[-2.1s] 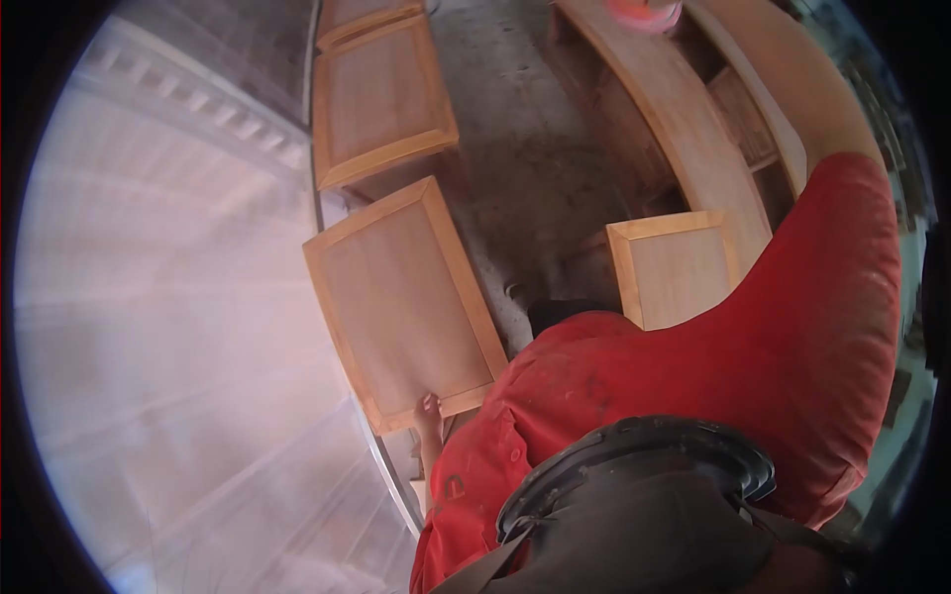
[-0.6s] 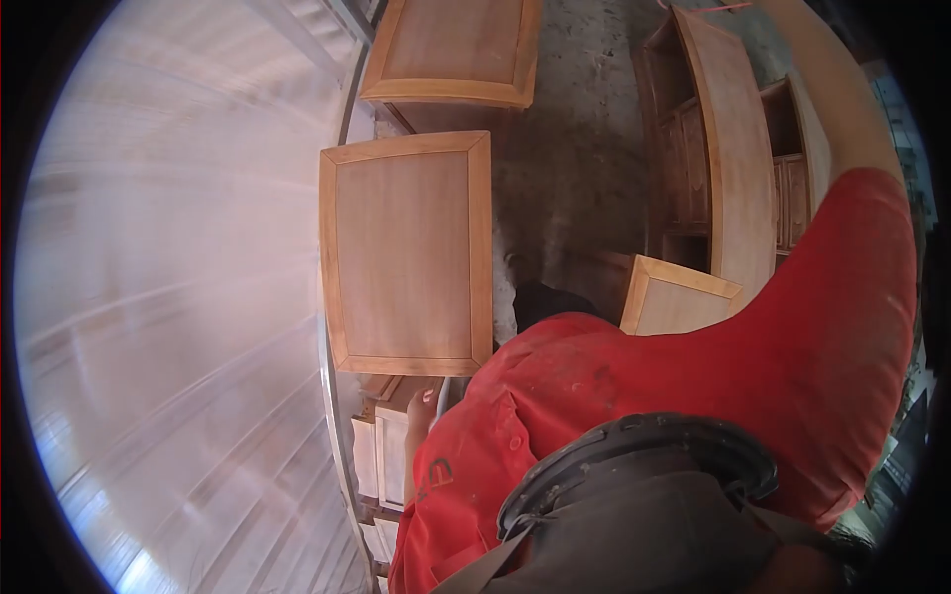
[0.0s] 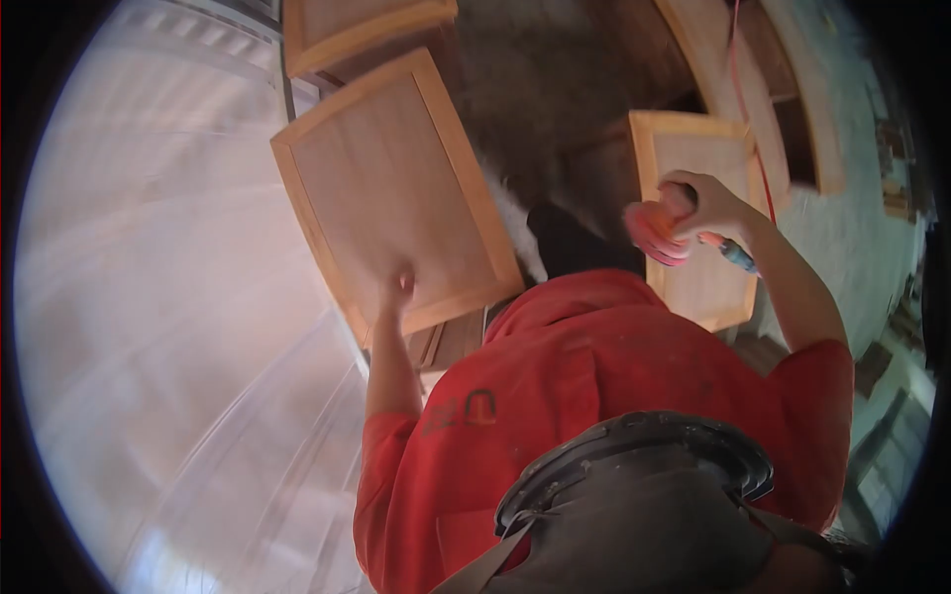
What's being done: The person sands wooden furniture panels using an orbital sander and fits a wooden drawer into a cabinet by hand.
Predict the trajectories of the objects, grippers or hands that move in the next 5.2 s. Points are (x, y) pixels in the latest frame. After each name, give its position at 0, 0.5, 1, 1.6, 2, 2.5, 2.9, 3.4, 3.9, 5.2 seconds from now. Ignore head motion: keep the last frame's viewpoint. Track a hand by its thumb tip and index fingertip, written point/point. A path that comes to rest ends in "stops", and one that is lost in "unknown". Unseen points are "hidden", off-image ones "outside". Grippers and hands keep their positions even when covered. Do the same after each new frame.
orange and red orbital sander: (664, 227) (551, 247) (526, 241) (512, 254) (507, 263) (507, 268) (538, 245) (517, 245) (513, 252) (514, 258)
red air hose: (747, 126) (737, 244) (704, 245) (671, 234) (667, 236) (670, 238) (667, 208) (668, 211) (662, 212) (665, 218)
left hand: (411, 272)/(411, 275) (418, 177)/(385, 167) (422, 138)/(389, 135) (419, 139)/(387, 136) unknown
right hand: (681, 233)/(662, 185) (555, 244)/(553, 223) (530, 239)/(512, 225) (502, 255)/(476, 250) (497, 264)/(478, 265) (499, 266)/(477, 266) (534, 243)/(515, 241) (509, 243)/(487, 239) (503, 254)/(476, 251) (506, 252)/(483, 249)

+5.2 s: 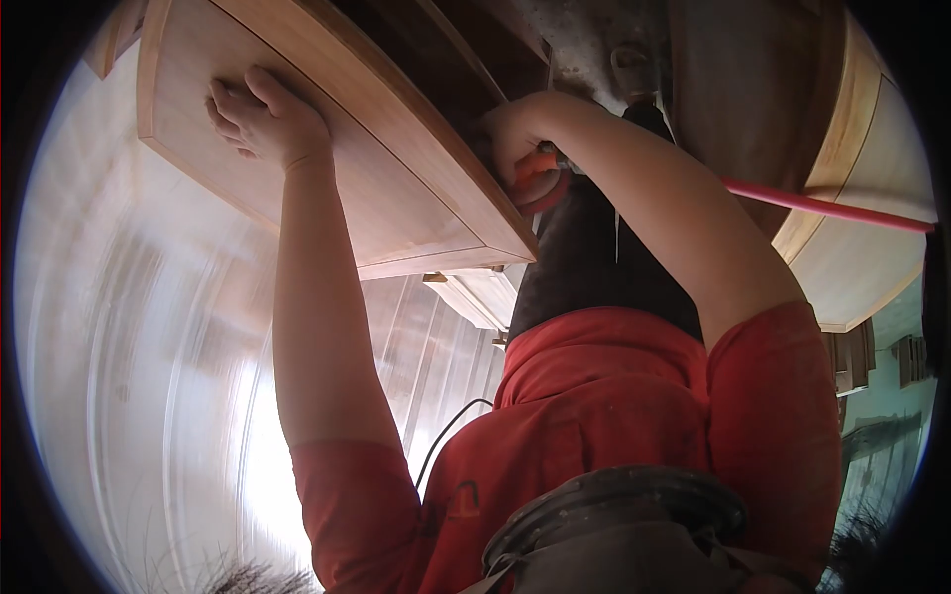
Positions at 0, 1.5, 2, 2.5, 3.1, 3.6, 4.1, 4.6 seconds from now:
orange and red orbital sander: (538, 177) (768, 469) hidden hidden hidden hidden hidden hidden
left hand: (251, 64)/(214, 80) (246, 80)/(200, 96) (213, 52)/(181, 65) (220, 46)/(223, 31) unknown
right hand: (518, 177)/(486, 151) (747, 464)/(795, 423) unknown

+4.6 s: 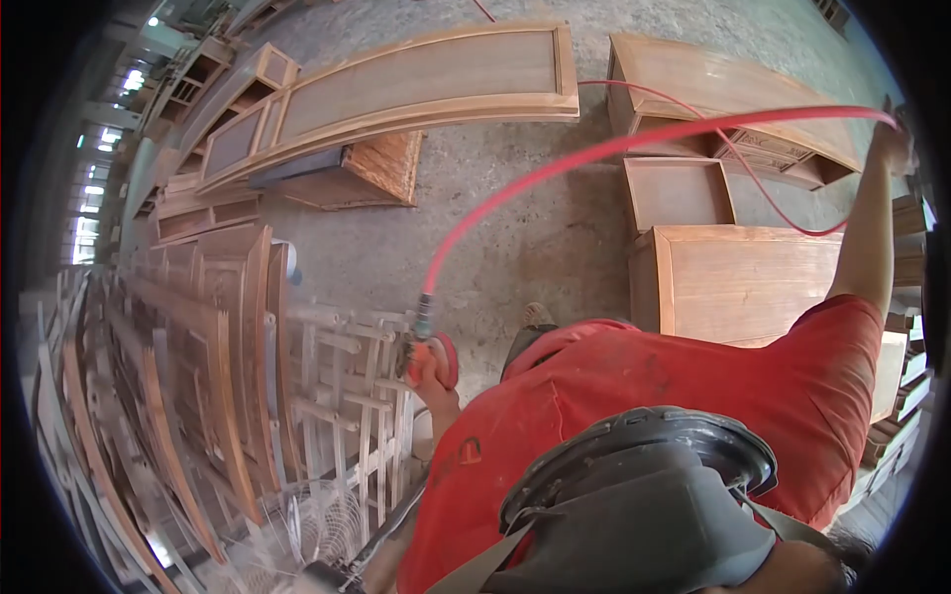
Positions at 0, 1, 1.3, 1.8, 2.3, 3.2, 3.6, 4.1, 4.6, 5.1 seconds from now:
orange and red orbital sander: (431, 361) (371, 135) (371, 90) (371, 96) (369, 102) (369, 104) (369, 104) (369, 104) hidden hidden
red air hose: (728, 122) (371, 8) (408, 13) (443, 21) (467, 23) (498, 34) stops
wooden drawer: (678, 195) (678, 195) (678, 195) (678, 195) (678, 195) (672, 194) (685, 170) (672, 142) (722, 168) (736, 326)
left hand: (436, 356)/(424, 349) (374, 136)/(364, 141) (378, 88)/(369, 92) (376, 89)/(368, 99) (385, 102)/(373, 110) (468, 174)/(461, 182) (530, 162)/(524, 168) (606, 129)/(588, 154) (635, 185)/(633, 195) (703, 203)/(711, 210)

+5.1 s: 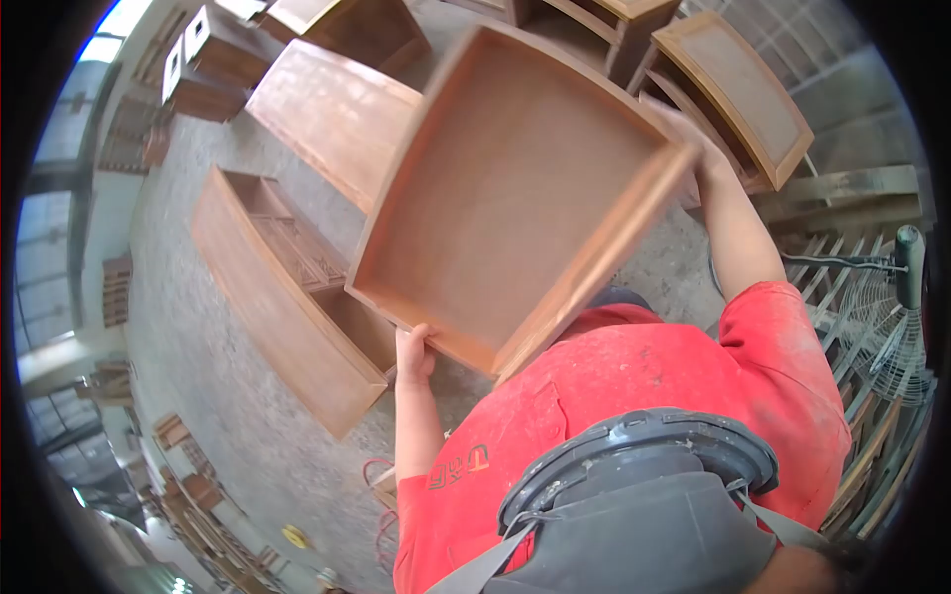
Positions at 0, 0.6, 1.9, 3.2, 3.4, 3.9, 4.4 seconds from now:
wooden drawer: (505, 200) (630, 171) (660, 147) (659, 135) (662, 135) (658, 151) (659, 151)
left hand: (431, 324)/(425, 308) (538, 128)/(545, 123) (625, 72)/(620, 72) (618, 77)/(620, 75) (622, 80)/(622, 77) (632, 78)/(622, 78) (632, 73)/(625, 68)
right hand: (649, 100)/(627, 105) (718, 266)/(719, 248) (709, 214)/(710, 220) (722, 204)/(726, 208) (725, 204)/(728, 208) (725, 205)/(721, 209) (723, 224)/(718, 235)

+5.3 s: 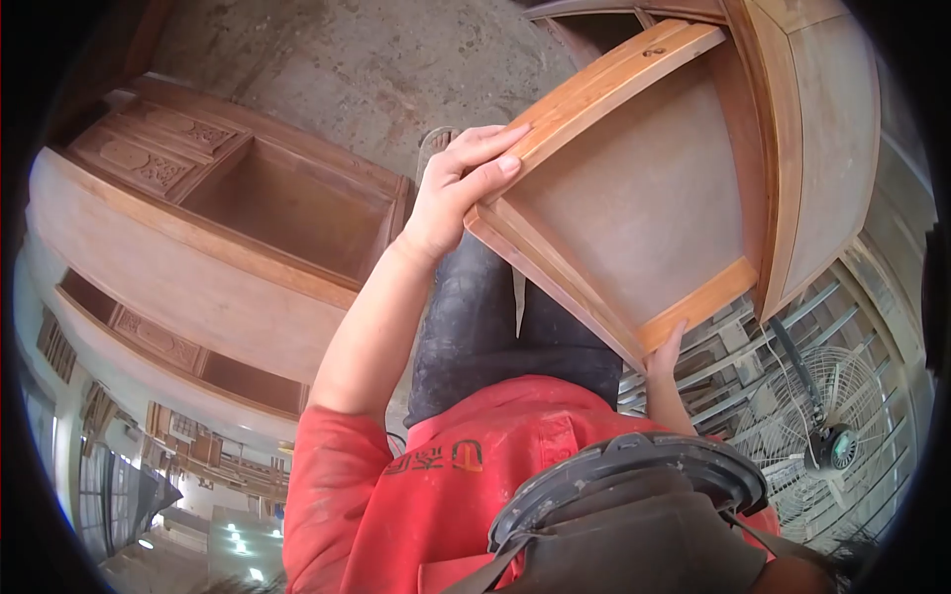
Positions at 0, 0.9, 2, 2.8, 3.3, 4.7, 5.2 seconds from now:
wooden drawer: (624, 200) (583, 204) (618, 191) (606, 208) (611, 199) (640, 242) (646, 212)
left hand: (511, 163)/(523, 132) (535, 242)/(436, 170) (469, 227)/(480, 140) (480, 254)/(467, 148) (487, 232)/(474, 137) (499, 181)/(502, 146) (463, 164)/(447, 138)
right hand: (686, 320)/(668, 309) (804, 119)/(818, 84) (701, 316)/(684, 303) (660, 312)/(645, 305) (675, 312)/(660, 302) (676, 328)/(677, 308) (673, 333)/(680, 314)

